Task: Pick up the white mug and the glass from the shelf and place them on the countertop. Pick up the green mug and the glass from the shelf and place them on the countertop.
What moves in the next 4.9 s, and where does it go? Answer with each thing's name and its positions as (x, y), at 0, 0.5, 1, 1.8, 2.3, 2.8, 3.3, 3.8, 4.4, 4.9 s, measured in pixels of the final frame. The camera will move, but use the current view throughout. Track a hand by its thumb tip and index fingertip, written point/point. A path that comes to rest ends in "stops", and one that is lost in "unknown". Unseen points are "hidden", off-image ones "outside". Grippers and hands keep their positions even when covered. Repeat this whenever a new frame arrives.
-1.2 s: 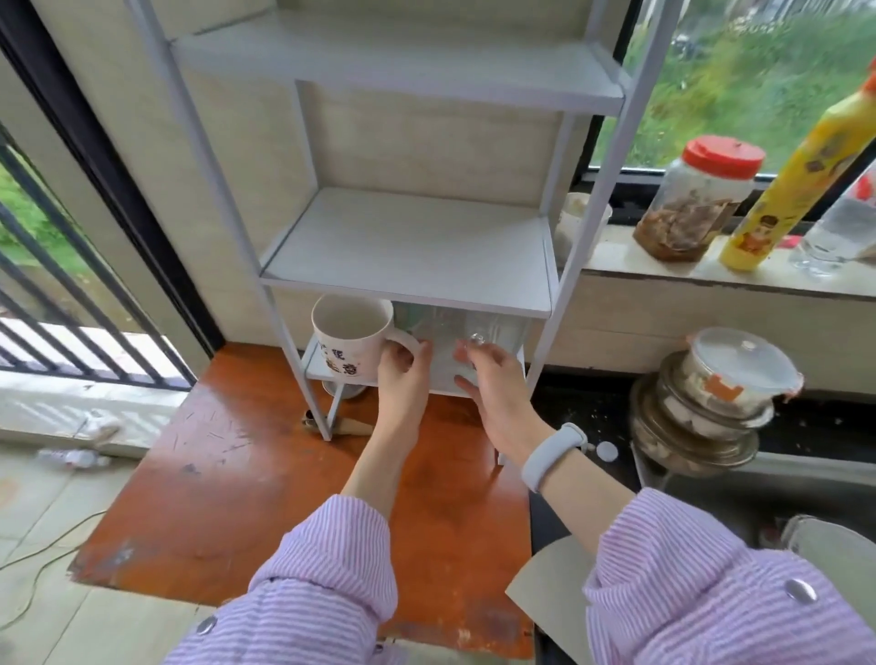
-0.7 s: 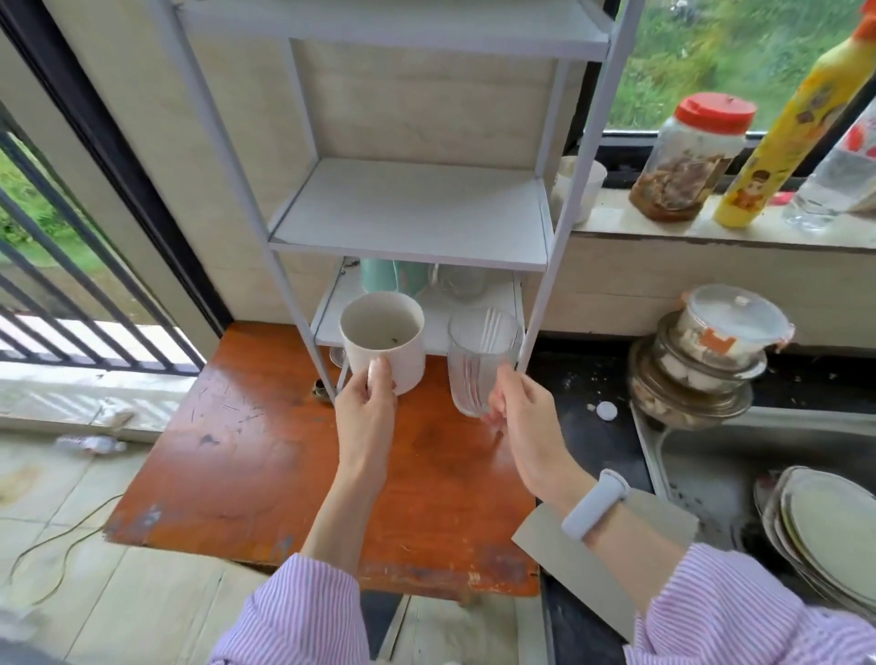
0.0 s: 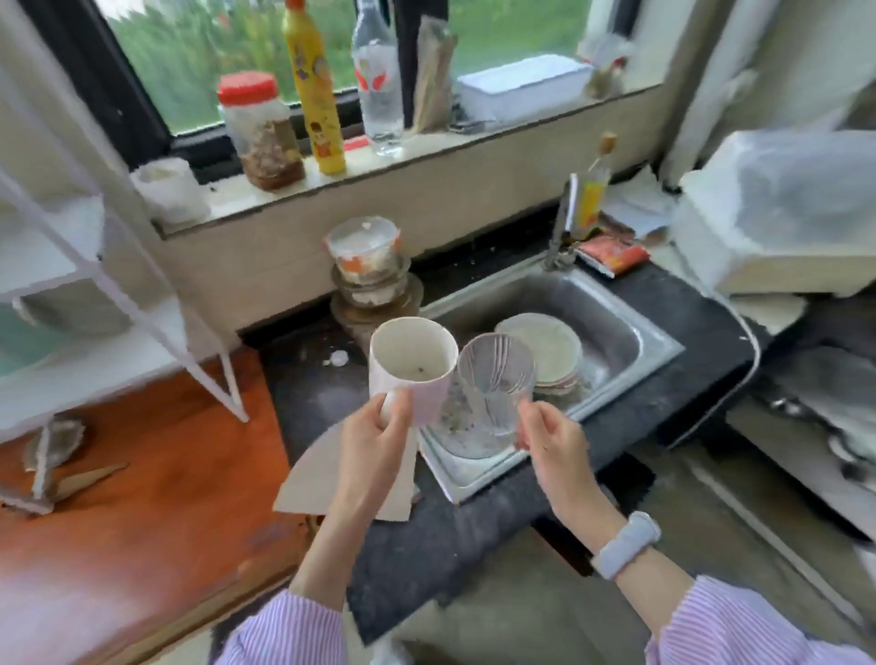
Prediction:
white mug with printed design: (412, 369) outside outside outside outside outside outside stops
ribbed glass mug: (495, 381) outside outside outside outside outside stops
left hand: (414, 385)/(408, 432) outside/(860, 433) outside outside outside outside outside outside (687, 603)/(635, 588) outside
right hand: (528, 395)/(541, 438) outside outside outside outside outside outside outside (750, 500)/(706, 480) (356, 535)/(321, 523)

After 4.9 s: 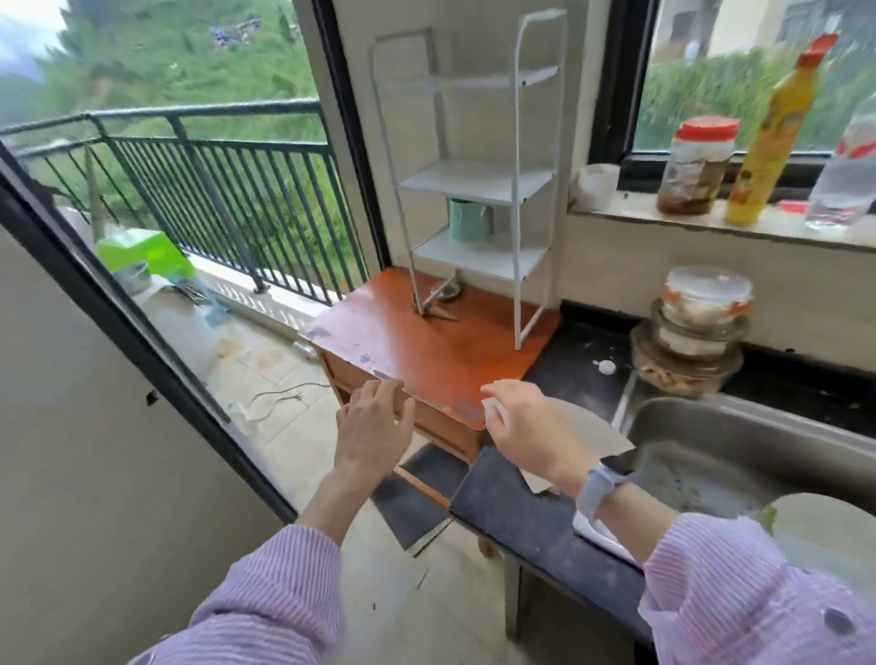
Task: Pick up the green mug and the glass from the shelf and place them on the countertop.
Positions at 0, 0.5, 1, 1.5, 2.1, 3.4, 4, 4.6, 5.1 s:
mint green mug: (469, 219) (469, 219) (469, 219) (464, 223) (447, 244) outside hidden hidden hidden
clear flared glass mug: hidden (507, 231) (507, 231) (501, 226) (476, 236) outside hidden hidden hidden
left hand: (408, 399)/(401, 382) (418, 290)/(419, 283) (452, 239)/(451, 229) (462, 231)/(466, 221) (434, 238)/(433, 258) outside unknown
right hand: (489, 404)/(483, 387) (452, 303)/(458, 284) (476, 249)/(489, 232) (478, 228)/(476, 219) (468, 230)/(456, 254) outside unknown

